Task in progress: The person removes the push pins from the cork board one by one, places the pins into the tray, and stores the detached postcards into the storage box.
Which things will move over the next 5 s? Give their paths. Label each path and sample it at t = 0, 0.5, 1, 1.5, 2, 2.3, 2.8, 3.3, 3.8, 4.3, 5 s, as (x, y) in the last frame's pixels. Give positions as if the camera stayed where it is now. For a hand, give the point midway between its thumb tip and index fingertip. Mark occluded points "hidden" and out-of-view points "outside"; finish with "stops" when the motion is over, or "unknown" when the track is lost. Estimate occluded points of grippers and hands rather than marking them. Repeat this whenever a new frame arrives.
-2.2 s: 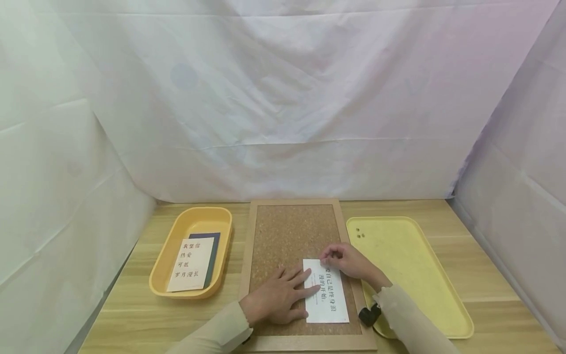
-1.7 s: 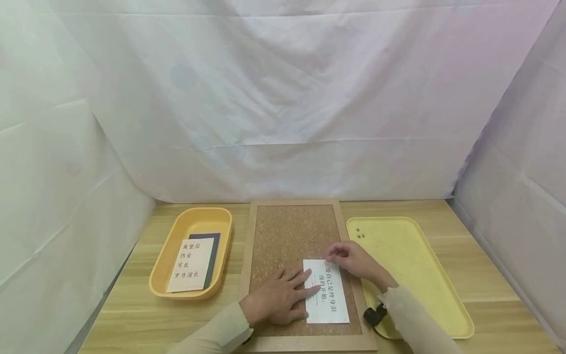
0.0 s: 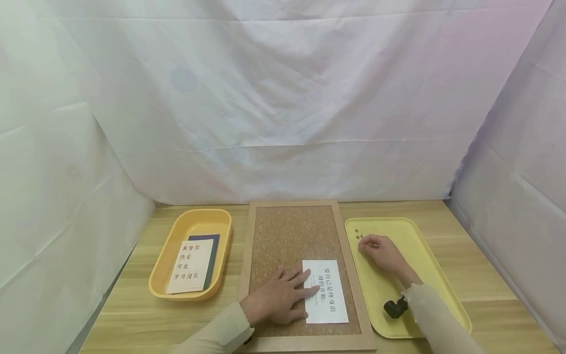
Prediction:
right hand: (363, 249) (363, 248) (363, 247) (364, 247) (360, 246) (354, 250) (338, 259) (333, 265) (333, 266) (331, 265) (329, 264)

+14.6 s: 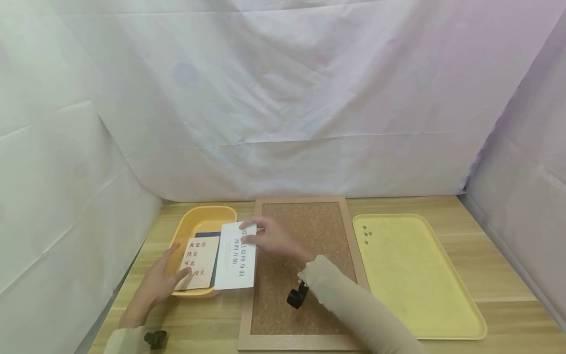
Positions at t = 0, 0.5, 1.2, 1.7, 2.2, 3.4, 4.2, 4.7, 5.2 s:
white postcard with black text: hidden (219, 256) (212, 257) (210, 258) (208, 258) (205, 259) stops

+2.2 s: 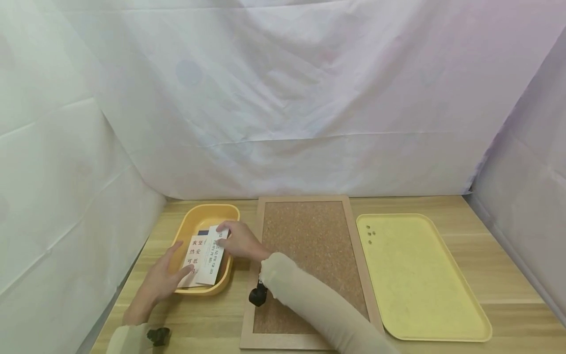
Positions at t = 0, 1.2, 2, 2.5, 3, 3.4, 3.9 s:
right hand: (215, 238) (213, 239) (213, 240) (214, 242) (218, 241) (231, 237) (261, 231)

